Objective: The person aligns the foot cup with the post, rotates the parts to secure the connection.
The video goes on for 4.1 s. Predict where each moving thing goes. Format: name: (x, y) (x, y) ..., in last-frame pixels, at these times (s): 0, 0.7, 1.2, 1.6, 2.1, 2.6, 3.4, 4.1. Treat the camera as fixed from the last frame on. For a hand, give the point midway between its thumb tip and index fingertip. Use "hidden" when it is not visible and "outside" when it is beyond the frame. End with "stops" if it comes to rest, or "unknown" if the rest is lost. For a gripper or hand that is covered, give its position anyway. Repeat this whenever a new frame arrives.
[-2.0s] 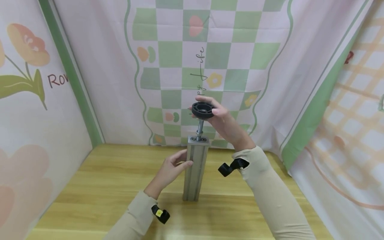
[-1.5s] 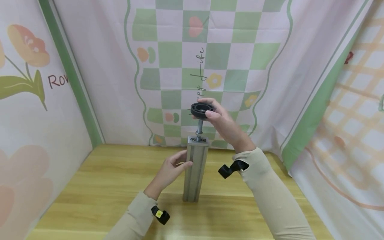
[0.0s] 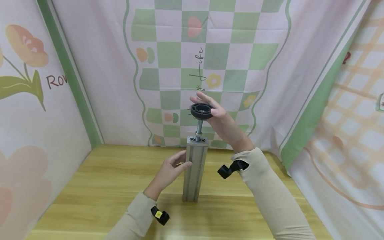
right hand: (211, 100) (208, 107) (207, 108) (203, 107) (208, 103) (209, 105) (207, 109) (207, 109)

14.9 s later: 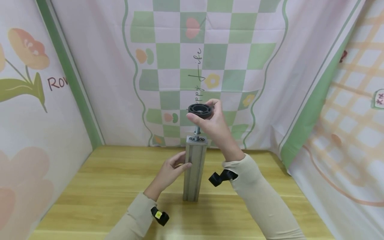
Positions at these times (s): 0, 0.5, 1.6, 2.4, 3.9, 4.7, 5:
right hand: (205, 110) (209, 100) (205, 108) (206, 109) (209, 103) (206, 108) (208, 110)

